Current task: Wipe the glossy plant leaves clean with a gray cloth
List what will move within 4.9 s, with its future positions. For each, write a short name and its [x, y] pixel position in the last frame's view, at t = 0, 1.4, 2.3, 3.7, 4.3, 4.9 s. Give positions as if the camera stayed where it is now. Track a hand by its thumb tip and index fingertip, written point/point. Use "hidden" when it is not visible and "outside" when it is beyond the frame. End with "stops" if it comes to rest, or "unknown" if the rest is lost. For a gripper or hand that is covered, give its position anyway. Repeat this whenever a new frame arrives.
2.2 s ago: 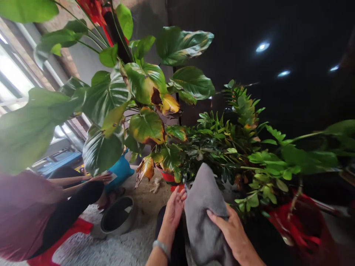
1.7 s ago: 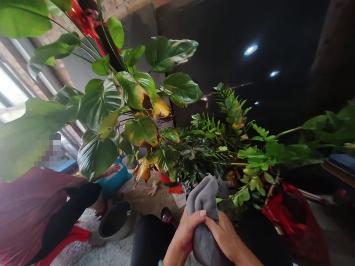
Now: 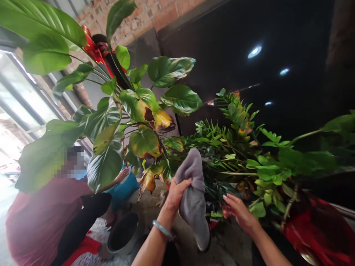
gray cloth: [193, 196] [193, 198] [203, 237] [189, 198] [195, 207] [196, 216]
left hand: [194, 181]/[193, 176] [193, 191]/[196, 180] [207, 228]/[208, 216] [187, 184]/[184, 178] [194, 192]/[191, 186] [198, 208]/[196, 199]

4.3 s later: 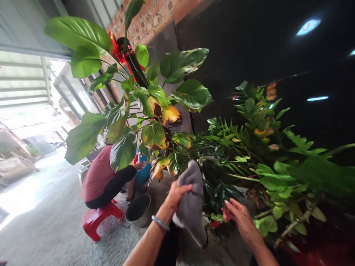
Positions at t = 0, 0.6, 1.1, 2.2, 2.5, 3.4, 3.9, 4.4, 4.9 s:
gray cloth: [192, 201] [192, 210] [192, 207] [210, 219] [199, 187] [182, 183] [185, 189] [176, 191] [180, 204]
left hand: [192, 188]/[191, 182] [194, 203]/[195, 194] [193, 204]/[195, 197] [210, 222]/[214, 211] [199, 177]/[202, 169] [183, 173]/[187, 165] [186, 179]/[188, 172] [176, 181]/[180, 174] [180, 195]/[185, 187]

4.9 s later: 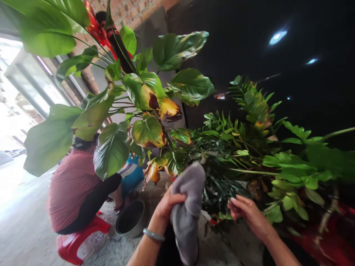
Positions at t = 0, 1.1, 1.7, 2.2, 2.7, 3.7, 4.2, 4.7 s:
gray cloth: [187, 208] [201, 192] [199, 186] [191, 185] [185, 180] [188, 209] [206, 218] [219, 225]
left hand: [187, 198]/[190, 188] [200, 182]/[203, 172] [199, 174]/[202, 165] [190, 172]/[190, 165] [183, 168]/[181, 163] [187, 202]/[189, 193] [205, 215]/[206, 202] [219, 221]/[221, 209]
right hand: [229, 198]/[230, 205] [228, 199]/[231, 207] [228, 200]/[232, 207] [230, 201]/[234, 207] [229, 201]/[235, 206] [229, 200]/[232, 207] [230, 199]/[232, 209] [228, 205]/[234, 215]

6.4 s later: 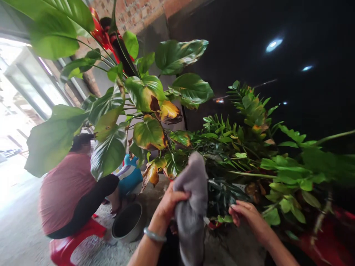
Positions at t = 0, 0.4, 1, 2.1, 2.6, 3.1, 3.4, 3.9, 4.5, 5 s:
gray cloth: [191, 207] [197, 227] [208, 231] [217, 228] [215, 238] [210, 246] [204, 188] [218, 234] [218, 237] [244, 193]
left hand: [191, 196]/[192, 185] [197, 226]/[201, 215] [206, 227]/[208, 215] [218, 221]/[220, 212] [218, 232]/[220, 223] [215, 235]/[218, 226] [201, 177]/[201, 171] [208, 208]/[203, 207] [204, 216]/[203, 210] [189, 198]/[193, 201]
right hand: [229, 205]/[232, 214] [231, 205]/[233, 215] [231, 203]/[234, 212] [231, 206]/[239, 218] [231, 204]/[238, 215] [232, 207]/[239, 216] [230, 204]/[235, 213] [235, 217]/[224, 207] [212, 251]/[215, 230] [233, 190]/[242, 181]

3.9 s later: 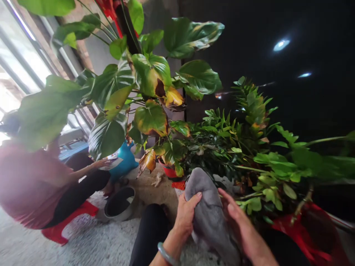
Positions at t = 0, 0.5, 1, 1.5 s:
gray cloth: [210, 214] [210, 216] [238, 181] [205, 196]
left hand: [203, 192]/[197, 191] [198, 198]/[198, 194] [186, 183]/[188, 186] [182, 179]/[183, 179]
right hand: [226, 201]/[216, 192] [205, 226]/[208, 211] [229, 177]/[238, 171] [200, 195]/[210, 191]

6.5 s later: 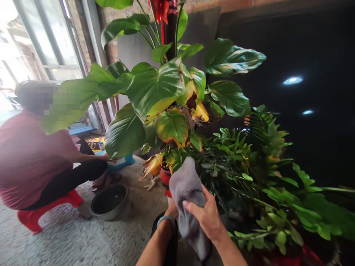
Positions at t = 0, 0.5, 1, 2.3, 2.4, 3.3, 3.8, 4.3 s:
gray cloth: [190, 203] [187, 213] [199, 232] [241, 226] [229, 247] [249, 226] [248, 225] [237, 238]
right hand: [185, 202]/[186, 189] [184, 214]/[184, 197] [198, 227]/[196, 209] [245, 213]/[241, 211] [237, 224]/[230, 222] [254, 217]/[249, 214] [253, 209]/[248, 205] [243, 219]/[236, 214]

